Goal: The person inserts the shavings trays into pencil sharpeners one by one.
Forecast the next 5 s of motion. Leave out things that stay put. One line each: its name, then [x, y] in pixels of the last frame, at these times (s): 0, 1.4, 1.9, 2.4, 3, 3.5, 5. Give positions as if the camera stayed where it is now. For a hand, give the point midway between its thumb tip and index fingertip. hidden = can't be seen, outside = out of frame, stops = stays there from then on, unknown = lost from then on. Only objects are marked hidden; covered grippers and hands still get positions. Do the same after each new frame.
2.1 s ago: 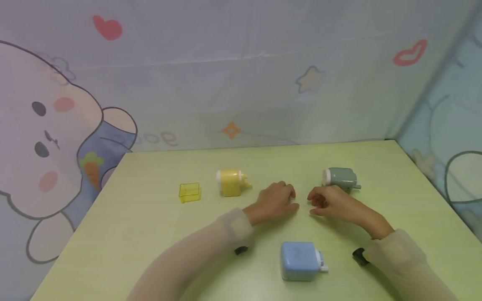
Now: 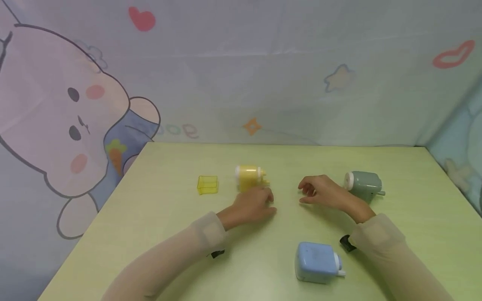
left hand: [277, 202] [238, 202] [231, 202] [223, 202] [218, 200] [211, 198] [212, 182]
right hand: [301, 191] [285, 185] [278, 179] [271, 173] [260, 170] stops

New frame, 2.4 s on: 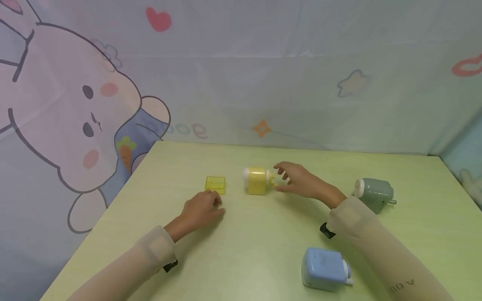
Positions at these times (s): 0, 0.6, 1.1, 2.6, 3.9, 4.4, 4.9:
left hand: [230, 203] [224, 201] [217, 199] [219, 183] [220, 183] [225, 184] [227, 184]
right hand: [279, 176] [268, 172] stops

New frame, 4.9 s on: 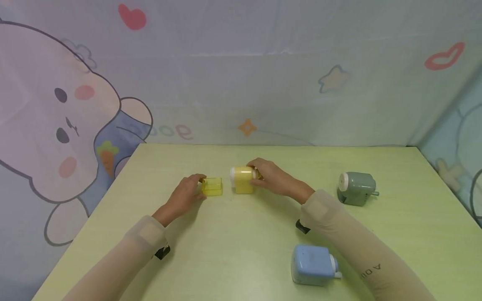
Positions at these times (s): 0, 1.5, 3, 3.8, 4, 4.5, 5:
clear yellow shavings tray: [212, 186] [221, 186] [226, 186] [228, 186] stops
left hand: [215, 184] [224, 183] [229, 183] [233, 182] [233, 182] [237, 182] [237, 182]

